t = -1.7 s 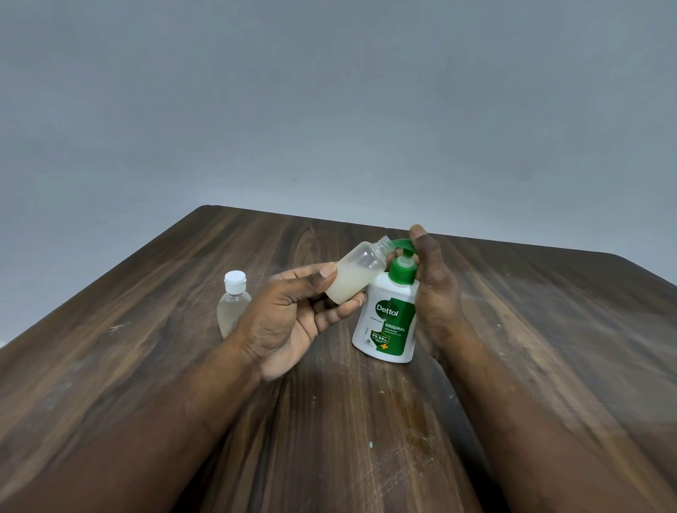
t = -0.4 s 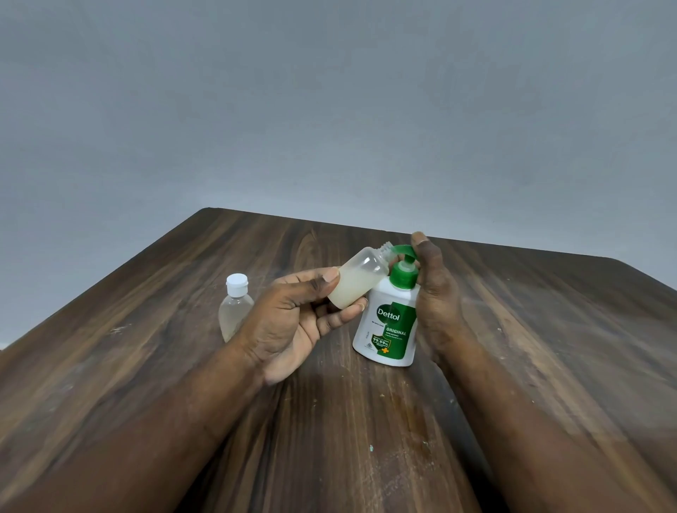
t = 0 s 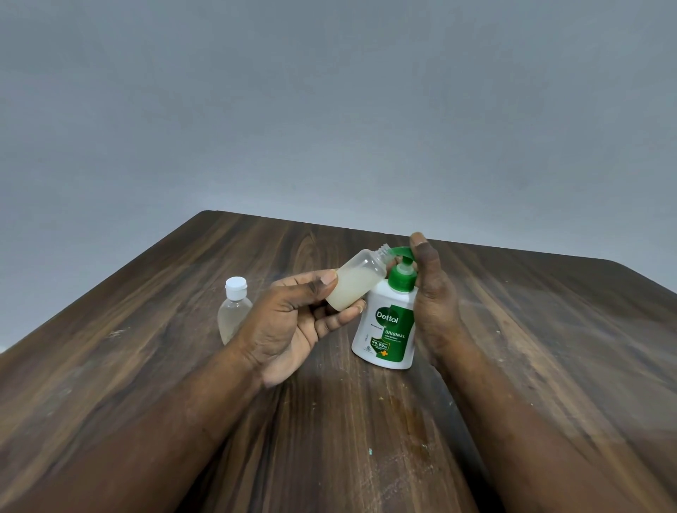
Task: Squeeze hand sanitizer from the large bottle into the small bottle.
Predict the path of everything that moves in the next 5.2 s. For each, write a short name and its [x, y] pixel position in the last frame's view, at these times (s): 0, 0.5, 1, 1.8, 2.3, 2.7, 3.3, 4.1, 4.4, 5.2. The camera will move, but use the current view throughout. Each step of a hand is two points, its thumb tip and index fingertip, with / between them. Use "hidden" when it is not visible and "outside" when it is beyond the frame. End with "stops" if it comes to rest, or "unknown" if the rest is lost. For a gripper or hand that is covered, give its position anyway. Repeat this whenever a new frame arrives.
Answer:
right hand: [411, 234]/[383, 268] [414, 233]/[383, 266] [409, 242]/[387, 270] [399, 240]/[390, 210] [354, 304]/[391, 236] [365, 285]/[389, 231] [358, 291]/[388, 237] [367, 290]/[394, 237] [370, 283]/[395, 236] [362, 291]/[396, 240]

